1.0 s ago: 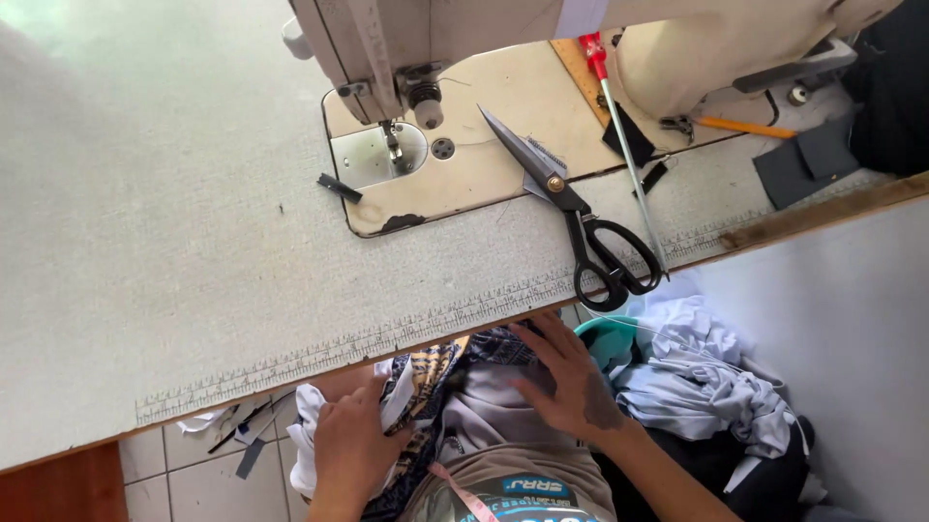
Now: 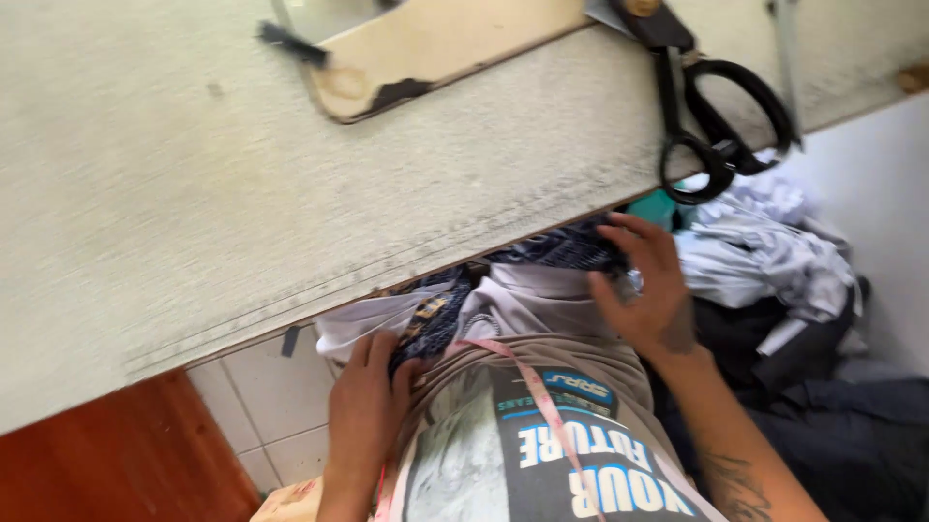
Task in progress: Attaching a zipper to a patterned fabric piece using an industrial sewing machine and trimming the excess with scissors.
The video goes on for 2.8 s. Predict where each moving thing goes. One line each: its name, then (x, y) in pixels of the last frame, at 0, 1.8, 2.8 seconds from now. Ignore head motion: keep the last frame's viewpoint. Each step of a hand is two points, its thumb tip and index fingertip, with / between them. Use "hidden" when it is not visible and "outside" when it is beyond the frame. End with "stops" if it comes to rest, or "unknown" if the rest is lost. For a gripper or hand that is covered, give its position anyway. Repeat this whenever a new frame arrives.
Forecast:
navy patterned fabric piece: (436, 316) (370, 339) (523, 280)
left hand: (414, 359)/(400, 342) (105, 472)/(114, 471) (418, 318)/(443, 330)
right hand: (596, 272)/(599, 236) (619, 330)/(593, 304) (570, 359)/(551, 295)

